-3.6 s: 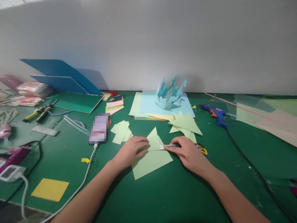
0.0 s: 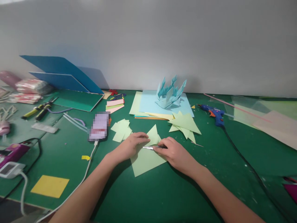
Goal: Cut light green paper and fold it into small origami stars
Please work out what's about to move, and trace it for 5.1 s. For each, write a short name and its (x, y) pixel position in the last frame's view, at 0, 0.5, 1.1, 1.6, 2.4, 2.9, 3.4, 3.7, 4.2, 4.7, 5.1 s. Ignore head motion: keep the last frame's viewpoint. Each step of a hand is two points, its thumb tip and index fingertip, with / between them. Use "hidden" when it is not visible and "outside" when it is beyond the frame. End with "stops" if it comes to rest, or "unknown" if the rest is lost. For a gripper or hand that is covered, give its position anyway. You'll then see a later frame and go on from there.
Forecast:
yellow utility knife: (167, 150) (165, 150) (176, 146) (181, 141) (185, 143) stops
folded light green paper triangle: (153, 136) (152, 136) (151, 136) (151, 139) (153, 141) (158, 143) (181, 118) (184, 119) (187, 121) stops
small light green paper strip: hidden hidden (148, 143) (151, 145) (149, 147) (151, 150) (123, 124) (122, 125) (121, 121) stops
light green paper sheet: (149, 159) (149, 159) (149, 159) (149, 159) (149, 159) (149, 159) (149, 159) (149, 159) (149, 155) (149, 155) (149, 143)
left hand: (136, 142)/(151, 142) (133, 143)/(150, 143) (143, 138)/(148, 138) (146, 147)/(150, 134) (147, 147)/(152, 149) (146, 147)/(150, 149) (124, 125)/(125, 125) (131, 132)/(126, 124) (126, 128)/(128, 124) (150, 150)/(149, 138) (146, 139)/(144, 139)
right hand: (159, 150)/(151, 148) (155, 150)/(147, 148) (174, 145)/(165, 143) (165, 142)/(158, 135) (159, 143)/(152, 134) (164, 140)/(159, 138) (196, 127)/(187, 124) (196, 127)/(189, 123) (160, 148)/(155, 138) (157, 149)/(149, 137) (162, 141)/(165, 127)

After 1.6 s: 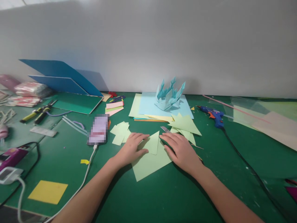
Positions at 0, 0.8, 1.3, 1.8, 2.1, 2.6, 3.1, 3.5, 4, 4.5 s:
folded light green paper triangle: (151, 142) (153, 144) (158, 146) (181, 120) (184, 122) (187, 123) stops
small light green paper strip: (151, 149) (149, 151) (151, 154) (123, 127) (122, 128) (121, 124) stops
light green paper sheet: (150, 162) (150, 162) (150, 162) (150, 162) (150, 162) (149, 159) (149, 158) (149, 147) (155, 149) (155, 153)
left hand: (146, 150)/(150, 136) (147, 150)/(152, 152) (146, 150)/(150, 152) (123, 128)/(125, 128) (131, 135)/(125, 126) (126, 131)/(127, 126) (150, 153)/(149, 140) (146, 141)/(144, 142) (151, 145)/(147, 141) (150, 138)/(146, 148)
right hand: (165, 145)/(158, 137) (159, 146)/(152, 136) (164, 142)/(159, 141) (196, 129)/(187, 127) (196, 129)/(189, 125) (160, 151)/(155, 141) (157, 152)/(149, 140) (162, 143)/(165, 129) (164, 141)/(167, 132) (163, 149)/(153, 148)

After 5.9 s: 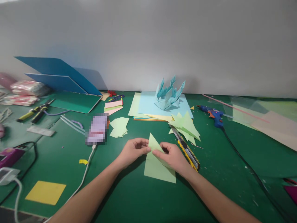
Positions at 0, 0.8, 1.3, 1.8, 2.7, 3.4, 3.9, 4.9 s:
light green paper sheet: (158, 161) (158, 160) (158, 163) (159, 166) (159, 164) (159, 164) (161, 168) (162, 168)
left hand: (154, 150)/(151, 144) (154, 154)/(154, 142) (155, 149)/(151, 142) (154, 153)/(149, 152) (156, 156)/(148, 150) (154, 155)/(150, 153) (152, 157)/(156, 158) (153, 158)/(156, 159)
right hand: (153, 150)/(164, 154) (154, 150)/(162, 153) (151, 146)/(154, 150) (153, 141)/(156, 147) (155, 138)/(157, 143) (156, 137)/(155, 141) (156, 138)/(157, 140) (154, 139)/(156, 143)

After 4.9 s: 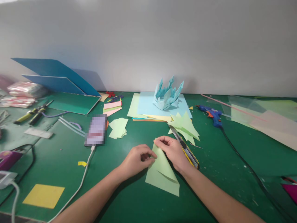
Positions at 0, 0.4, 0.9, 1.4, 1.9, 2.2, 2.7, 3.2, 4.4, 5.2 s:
light green paper sheet: (162, 169) (162, 170) (161, 171) (159, 163) (148, 152) (148, 152) (146, 152) (146, 152) (150, 151) (150, 145)
left hand: (152, 159)/(156, 160) (152, 160)/(158, 160) (151, 160)/(158, 160) (148, 154)/(153, 151) (143, 145)/(144, 144) (143, 146)/(147, 147) (141, 145)/(145, 145) (139, 146)/(147, 137) (145, 145)/(151, 143) (137, 143)/(143, 146)
right hand: (153, 140)/(155, 144) (153, 140)/(153, 143) (154, 138)/(154, 141) (155, 139)/(154, 132) (151, 152)/(140, 147) (151, 153)/(141, 147) (145, 155)/(146, 151) (145, 160)/(149, 151) (158, 147)/(162, 155) (163, 146)/(155, 146)

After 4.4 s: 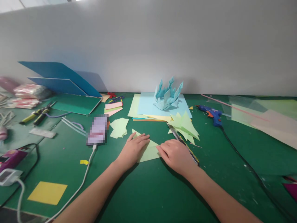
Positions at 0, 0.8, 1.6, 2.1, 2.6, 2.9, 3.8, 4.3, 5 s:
light green paper sheet: (150, 150) (150, 144) (150, 149) (150, 144) (150, 143) stops
left hand: (145, 144)/(151, 142) (137, 142)/(143, 145) (143, 146)/(147, 151) (141, 138)/(146, 141) (141, 146)/(148, 144) (142, 146)/(150, 148) stops
right hand: (157, 146)/(162, 155) (163, 145)/(155, 145) (158, 152)/(155, 157) (156, 146)/(157, 148) (156, 145)/(155, 140) (156, 145)/(155, 139) (163, 146)/(160, 152) (164, 150)/(160, 155) (147, 159)/(144, 160)

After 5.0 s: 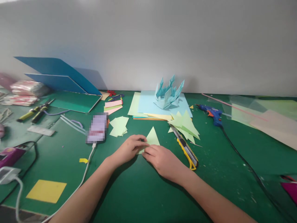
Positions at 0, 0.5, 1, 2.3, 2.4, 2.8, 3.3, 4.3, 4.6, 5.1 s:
yellow utility knife: (184, 146) (184, 146) (184, 146) (181, 149) (181, 149) (181, 148) (179, 148) (178, 151) (177, 152) (172, 154)
left hand: (142, 144)/(152, 147) (141, 145)/(151, 149) (147, 151)/(150, 147) (147, 151)/(151, 148) (147, 151)/(151, 149) (147, 150)/(149, 147) (146, 148)/(153, 148) (139, 146)/(153, 144) stops
right hand: (147, 158)/(144, 159) (145, 160)/(138, 158) (167, 149)/(164, 153) (172, 148)/(163, 146) (169, 149)/(162, 145) (173, 147)/(163, 145) (169, 148)/(158, 147) (172, 151)/(161, 150) (167, 152)/(157, 151) (163, 155)/(153, 153)

